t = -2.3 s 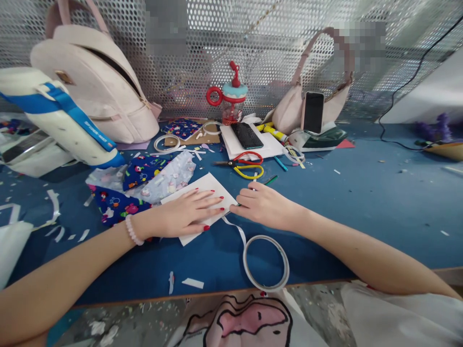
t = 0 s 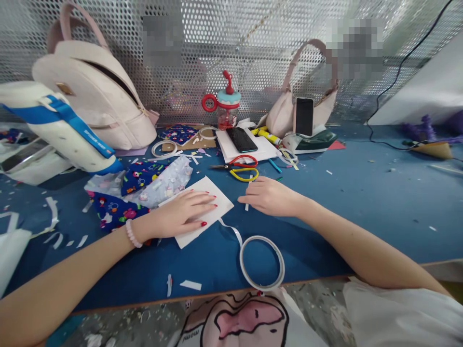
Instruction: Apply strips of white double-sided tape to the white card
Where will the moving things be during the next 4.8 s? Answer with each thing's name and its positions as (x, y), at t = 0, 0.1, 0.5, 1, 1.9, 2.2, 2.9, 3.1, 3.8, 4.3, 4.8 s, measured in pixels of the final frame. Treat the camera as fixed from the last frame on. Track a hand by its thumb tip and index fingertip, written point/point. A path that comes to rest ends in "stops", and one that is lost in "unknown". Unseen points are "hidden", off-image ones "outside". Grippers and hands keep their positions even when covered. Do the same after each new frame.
white card: (198, 208) (199, 209) (200, 208) (199, 214) (196, 192) (198, 190) (180, 170) (209, 212) (210, 215) (210, 207) (209, 208)
roll of white double-sided tape: (262, 262) (262, 262) (262, 262) (262, 264) (264, 247) (264, 242) (268, 239) (267, 230) stops
green craft knife: (273, 180) (282, 173) (270, 181) (291, 178) stops
left hand: (204, 223)/(218, 207) (203, 213)/(211, 196) (199, 204)/(201, 184) (198, 200)/(200, 184) (185, 175)/(183, 167) (181, 174)/(178, 165) (161, 166)/(162, 158) (200, 229)/(204, 237) (195, 200)/(206, 189) (217, 247)/(237, 243) (228, 263)/(249, 244)
right hand: (247, 201)/(241, 202) (253, 194)/(250, 195) (266, 177)/(267, 180) (231, 238)/(236, 234) (240, 206)/(239, 210) (243, 202)/(244, 206) (249, 196)/(250, 198) (255, 184)/(256, 186) (259, 185)/(258, 194) (260, 184)/(259, 192) (258, 188)/(256, 195)

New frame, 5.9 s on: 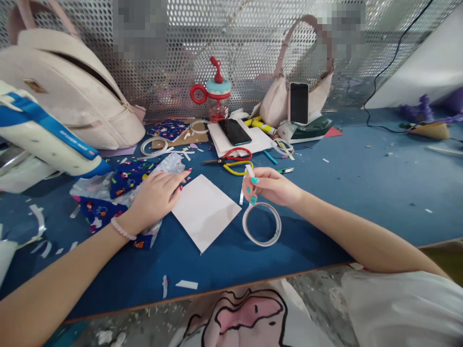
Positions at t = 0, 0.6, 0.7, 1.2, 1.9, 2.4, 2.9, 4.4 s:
white card: (204, 210) (204, 210) (205, 211) (211, 215) (212, 216) (214, 213) (212, 214) (208, 221)
roll of white double-sided tape: (262, 224) (265, 222) (265, 222) (263, 223) (266, 223) (270, 218) (281, 221) (264, 204)
left hand: (179, 188)/(188, 174) (182, 193)/(190, 185) (183, 194)/(191, 187) (188, 202)/(195, 195) (188, 201)/(196, 196) (202, 207)/(211, 202) (284, 280)/(301, 249) (203, 217)/(208, 195)
right hand: (251, 181)/(251, 190) (258, 174)/(256, 184) (255, 175)/(254, 181) (248, 174)/(245, 181) (259, 162)/(255, 174) (273, 154)/(268, 168) (284, 145)/(274, 162) (219, 230)/(211, 232)

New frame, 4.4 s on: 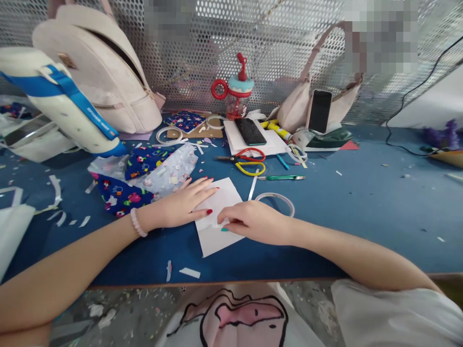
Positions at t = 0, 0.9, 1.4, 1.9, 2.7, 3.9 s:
white card: (218, 215) (218, 215) (220, 215) (220, 215) (222, 216) (239, 228)
roll of white double-sided tape: (275, 206) (266, 208) (265, 207) (264, 207) (263, 205) (274, 211)
left hand: (211, 211)/(218, 190) (209, 227)/(205, 235) (209, 220)/(200, 227) (204, 198)/(199, 207) (196, 195)/(190, 198) (212, 220)/(215, 211)
right hand: (227, 225)/(219, 226) (225, 231)/(216, 228) (222, 224)/(218, 223) (227, 212)/(221, 213) (226, 225)/(220, 229) (241, 238)/(237, 242)

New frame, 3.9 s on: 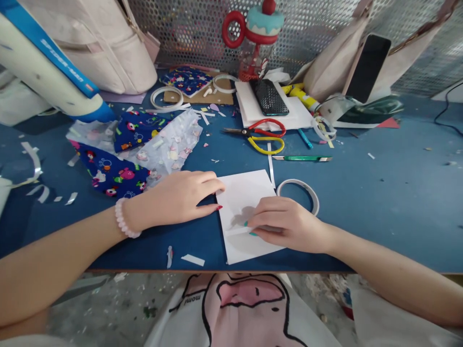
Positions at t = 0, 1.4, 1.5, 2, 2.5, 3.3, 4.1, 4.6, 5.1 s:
left hand: (218, 204)/(221, 193) (220, 228)/(217, 233) (220, 227)/(218, 232) (220, 229)/(217, 234) (219, 232)/(221, 237) (218, 237)/(220, 241) (216, 235)/(216, 240) (218, 234)/(215, 239) (215, 231)/(214, 237)
right hand: (253, 227)/(247, 231) (252, 229)/(247, 231) (252, 229)/(247, 231) (252, 232)/(247, 233) (253, 232)/(248, 232) (254, 230)/(250, 232) (255, 237)/(250, 238) (255, 240)/(250, 241) (255, 244)/(248, 244)

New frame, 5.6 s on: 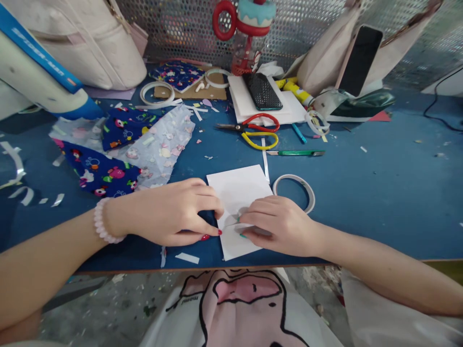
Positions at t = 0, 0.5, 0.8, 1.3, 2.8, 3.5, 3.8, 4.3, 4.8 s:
left hand: (206, 231)/(216, 238) (207, 227)/(226, 233) stops
right hand: (244, 227)/(241, 227) (246, 222)/(243, 225) (248, 225)/(243, 226) (248, 223)/(246, 224) (250, 230)/(246, 227) (252, 231)/(249, 231) (254, 231)/(251, 229) (254, 223)/(243, 226) (254, 224)/(244, 226)

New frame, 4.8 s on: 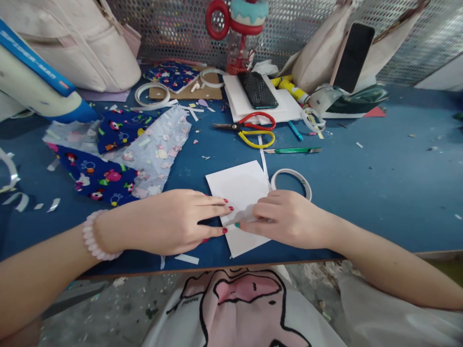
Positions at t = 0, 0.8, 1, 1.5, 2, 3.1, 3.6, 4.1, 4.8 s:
left hand: (206, 235)/(223, 232) (206, 232)/(218, 231) (206, 233)/(219, 230) (205, 234)/(218, 231) (206, 234)/(219, 230) (209, 226)/(225, 227) stops
right hand: (252, 223)/(243, 225) (252, 223)/(244, 226) (252, 223)/(244, 225) (252, 224)/(243, 225) (250, 222)/(242, 222) (248, 217)/(249, 225) (249, 216)/(248, 223) (249, 214)/(252, 220) (255, 211)/(267, 223)

